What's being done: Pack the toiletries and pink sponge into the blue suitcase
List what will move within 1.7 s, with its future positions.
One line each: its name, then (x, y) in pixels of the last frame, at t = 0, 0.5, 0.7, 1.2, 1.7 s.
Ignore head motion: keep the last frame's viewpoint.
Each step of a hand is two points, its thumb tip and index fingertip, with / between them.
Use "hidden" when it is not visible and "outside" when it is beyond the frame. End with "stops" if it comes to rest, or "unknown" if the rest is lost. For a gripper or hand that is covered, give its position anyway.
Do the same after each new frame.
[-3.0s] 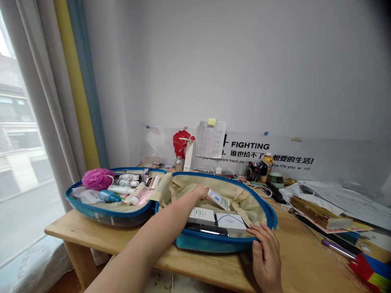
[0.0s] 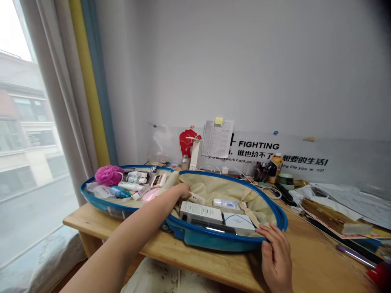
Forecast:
left hand: (193, 194)/(191, 192) (194, 200)/(194, 196) (194, 201)/(194, 198) (183, 174)/(183, 168) (147, 184)/(146, 180)

